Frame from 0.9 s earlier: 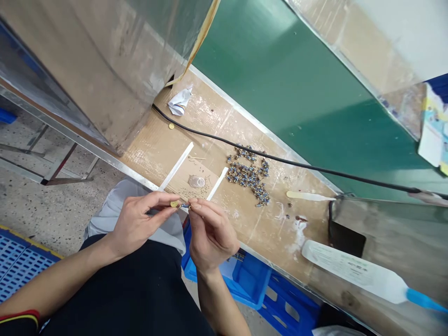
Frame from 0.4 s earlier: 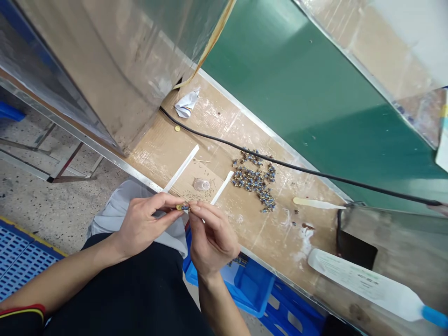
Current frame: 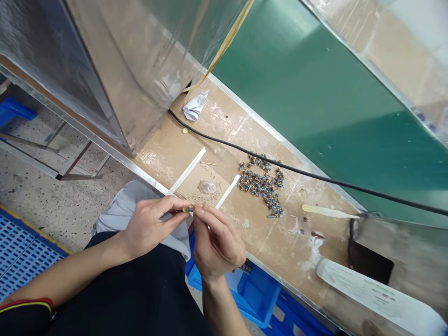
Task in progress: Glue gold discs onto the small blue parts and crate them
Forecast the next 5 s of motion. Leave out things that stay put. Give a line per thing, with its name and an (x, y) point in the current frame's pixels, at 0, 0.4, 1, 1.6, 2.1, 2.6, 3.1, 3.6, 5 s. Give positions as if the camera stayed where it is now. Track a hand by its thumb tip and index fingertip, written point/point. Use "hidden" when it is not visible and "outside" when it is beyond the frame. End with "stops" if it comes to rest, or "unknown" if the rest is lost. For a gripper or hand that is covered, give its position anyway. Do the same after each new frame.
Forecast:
small gold disc: (185, 210) (188, 212) (192, 216) (195, 228) hidden hidden hidden hidden hidden
small blue metal part: (190, 209) (188, 213) (190, 220) (192, 225) (238, 258) (259, 273) hidden hidden hidden
left hand: (187, 212)/(191, 204) (186, 213)/(190, 209) (186, 217)/(195, 212) (187, 218)/(199, 218) (201, 222)/(199, 213) (207, 233)/(202, 215) (202, 232)/(194, 217) (197, 230)/(191, 215) unknown
right hand: (197, 213)/(196, 211) (194, 217)/(192, 215) (191, 229)/(196, 231) (198, 220)/(199, 220) (196, 224)/(203, 222) (261, 270)/(258, 272) (241, 257)/(244, 260) (264, 268)/(257, 274) unknown

